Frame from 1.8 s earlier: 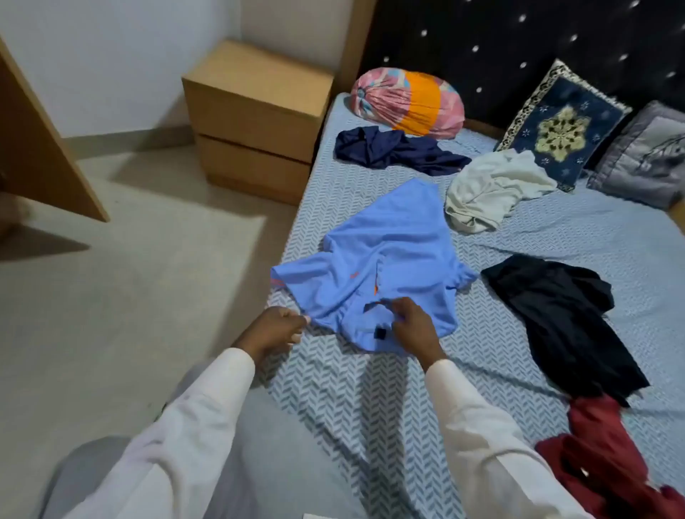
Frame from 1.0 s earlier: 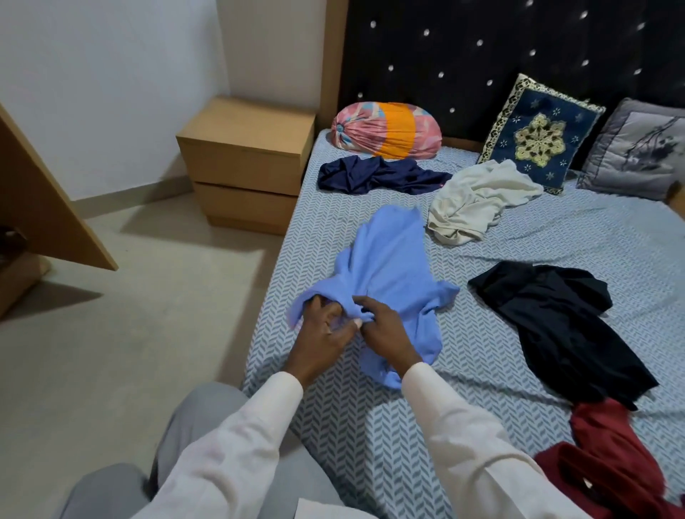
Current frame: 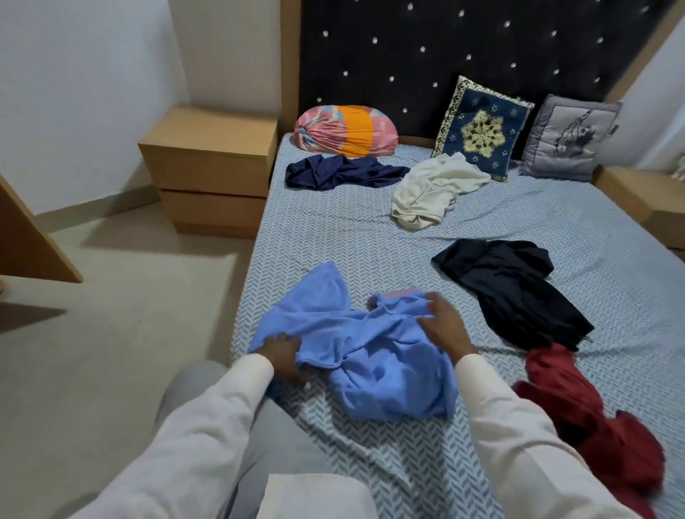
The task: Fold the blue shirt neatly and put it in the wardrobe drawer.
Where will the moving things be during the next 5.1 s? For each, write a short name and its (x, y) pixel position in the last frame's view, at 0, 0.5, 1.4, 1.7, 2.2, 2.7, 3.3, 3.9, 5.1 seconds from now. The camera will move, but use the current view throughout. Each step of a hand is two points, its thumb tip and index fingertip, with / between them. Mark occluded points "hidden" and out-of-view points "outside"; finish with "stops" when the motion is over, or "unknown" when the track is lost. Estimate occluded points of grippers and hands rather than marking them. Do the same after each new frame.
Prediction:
light blue polo shirt: (362, 348) (348, 345) (346, 293) (342, 280) (329, 286) (341, 286) (356, 291) (352, 287) (329, 304)
black garment: (514, 289) (514, 289) (514, 289) (514, 289) (514, 289) (514, 289) (514, 289) (521, 276) (539, 298)
left hand: (307, 381)/(299, 351) (228, 327)/(227, 328) (273, 318)/(263, 311) (249, 259)/(245, 277) (250, 329)/(235, 313) (258, 313)/(266, 298) (368, 331)/(343, 321) (353, 328)/(342, 322) (260, 328)/(267, 322)
right hand: (422, 325)/(425, 306) (376, 332)/(385, 330) (348, 382)/(360, 355) (423, 315)/(414, 318) (391, 340)/(400, 303) (415, 320)/(416, 314) (478, 321)/(493, 307) (439, 278)/(444, 268) (400, 359)/(401, 344)

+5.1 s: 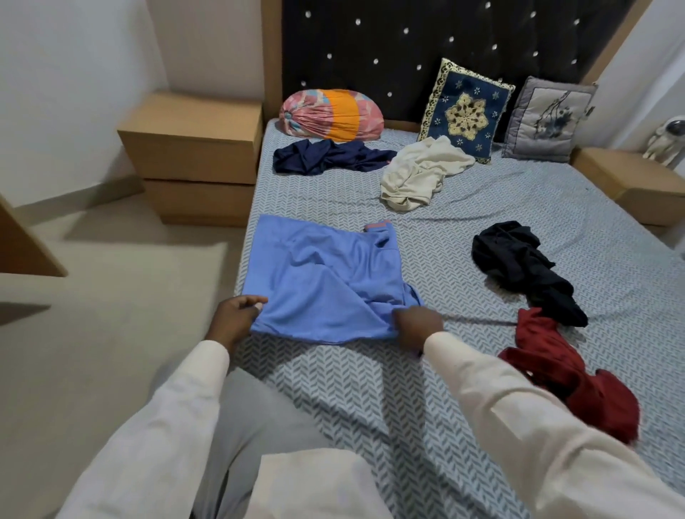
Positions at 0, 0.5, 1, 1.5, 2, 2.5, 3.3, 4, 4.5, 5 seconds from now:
light blue polo shirt: (326, 284) (329, 290) (326, 282) (329, 278) (393, 53) (345, 172) (340, 253) (337, 288) (338, 283) (347, 286)
left hand: (259, 309)/(266, 303) (263, 322)/(260, 307) (257, 345)/(253, 329) (249, 304)/(254, 320) outside (271, 213)/(271, 220) (243, 316)/(236, 307) (256, 364)/(244, 341) (339, 351)/(337, 319) (353, 360)/(341, 316)
right hand: (397, 333)/(397, 319) (399, 359)/(403, 339) (417, 330)/(414, 335) (405, 330)/(417, 338) (492, 51)/(493, 29) (432, 215)/(430, 214) (433, 295)/(431, 289) (423, 350)/(432, 360) (441, 332)/(444, 341) (472, 327)/(476, 332)

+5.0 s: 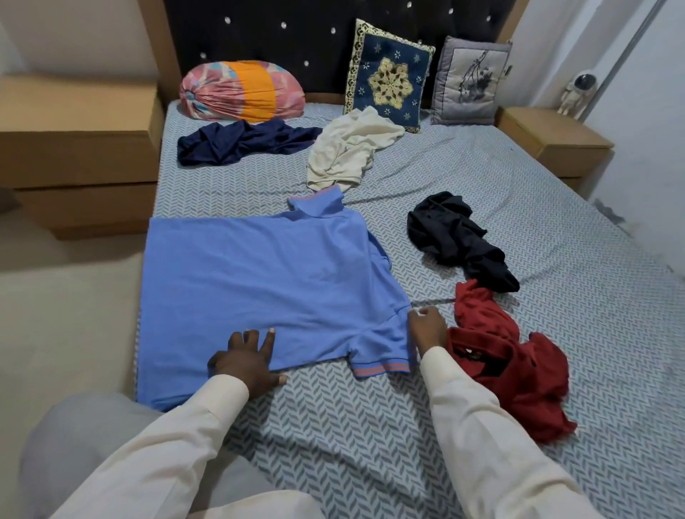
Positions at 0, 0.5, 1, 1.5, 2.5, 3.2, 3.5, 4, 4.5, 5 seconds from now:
left hand: (287, 374)/(270, 326) (279, 320)/(259, 303) (294, 309)/(285, 258) (307, 280)/(284, 242) (299, 277)/(268, 231) (295, 279)/(268, 228) (295, 278)/(268, 227) (295, 276)/(267, 234) (296, 335)/(285, 322) (205, 384)/(213, 364)
right hand: (410, 313)/(415, 317) (416, 288)/(416, 294) (397, 256)/(398, 262) (395, 233)/(398, 239) (364, 218)/(373, 221) (312, 212)/(317, 211) (302, 223)/(299, 204) (364, 271)/(360, 266) (405, 301)/(415, 311) (412, 339)/(427, 328)

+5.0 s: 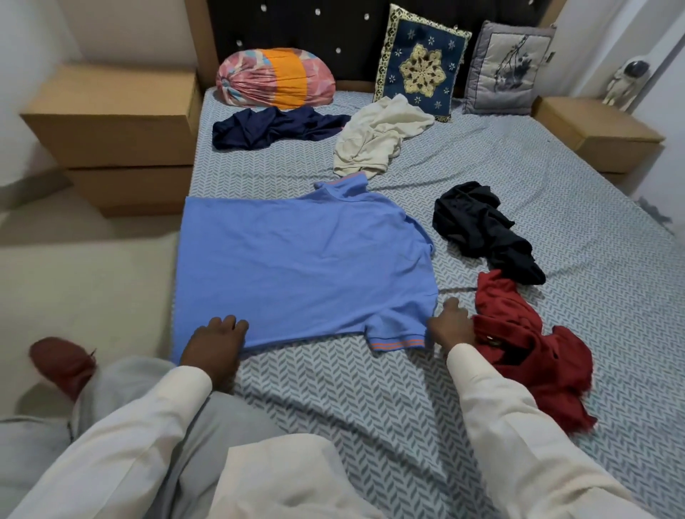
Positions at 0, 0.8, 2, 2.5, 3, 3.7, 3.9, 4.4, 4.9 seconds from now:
light blue polo shirt: (308, 270) (301, 271) (299, 238) stops
left hand: (230, 350)/(238, 333) (183, 364)/(191, 360) (188, 266)/(180, 269) (290, 288)/(283, 265) (309, 308)/(298, 277) (310, 307)/(300, 274) (287, 282)/(274, 280) (242, 289)/(217, 267) (240, 281)/(218, 263)
right hand: (429, 323)/(445, 314) (375, 345)/(375, 337) (355, 250)/(354, 253) (358, 290)/(362, 267) (392, 210)/(395, 201) (422, 260)/(429, 254) (367, 261)/(371, 256) (334, 259)/(367, 247) (349, 252)/(376, 249)

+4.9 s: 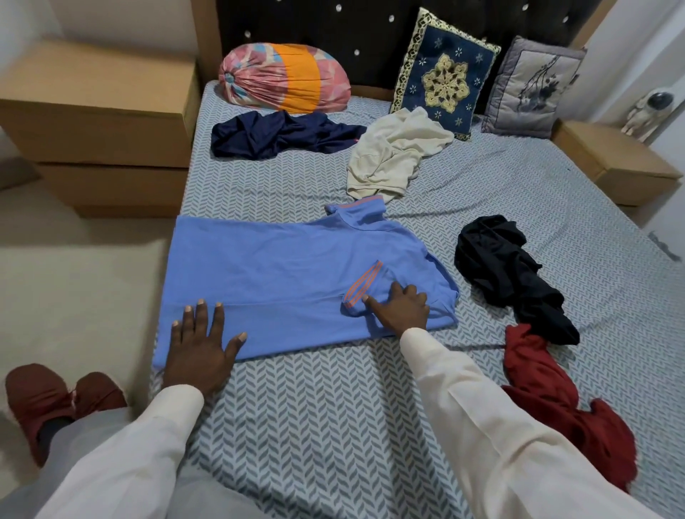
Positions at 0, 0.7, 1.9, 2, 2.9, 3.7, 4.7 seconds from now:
light blue polo shirt: (308, 284) (287, 290) (318, 296) (317, 296) (309, 299) (303, 301) (306, 305)
left hand: (241, 335)/(214, 304) (192, 234)/(203, 207) (163, 305)/(167, 296) (187, 295)/(185, 274) (251, 282)/(235, 269) (307, 316)/(293, 285) (307, 322)/(285, 267)
right hand: (367, 297)/(396, 292) (340, 229)/(328, 204) (353, 292)/(356, 290) (353, 293)/(357, 291) (329, 276)/(336, 261) (372, 223)/(375, 239) (414, 265)/(407, 255)

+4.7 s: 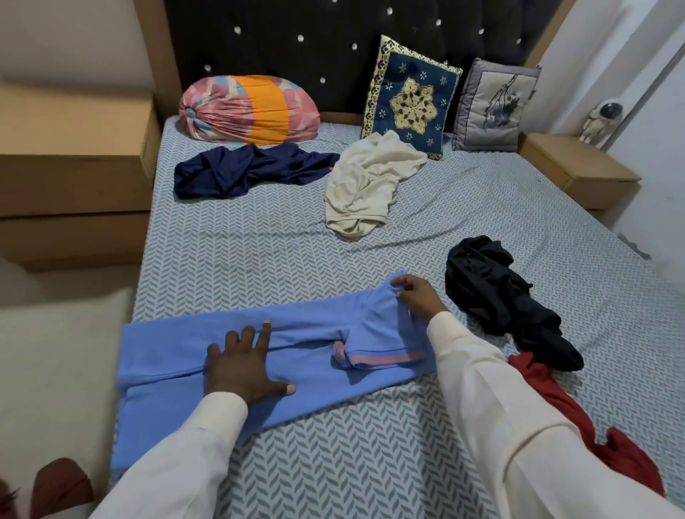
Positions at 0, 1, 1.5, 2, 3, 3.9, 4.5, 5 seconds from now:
light blue polo shirt: (291, 358) (285, 358) (285, 358) (298, 362) (303, 352) (321, 348) stops
left hand: (295, 383)/(264, 320) (257, 352)/(245, 324) (222, 358)/(206, 322) (199, 357)/(204, 324) (146, 429)/(118, 432) (202, 439)/(213, 429) (211, 406)/(198, 338) (214, 406)/(200, 337)
right hand: (403, 299)/(395, 288) (403, 302)/(404, 289) (395, 300)/(403, 287) (345, 321)/(345, 320) (190, 353)/(198, 339) (208, 339)/(210, 309) (320, 309)/(322, 303) (373, 306)/(394, 290)

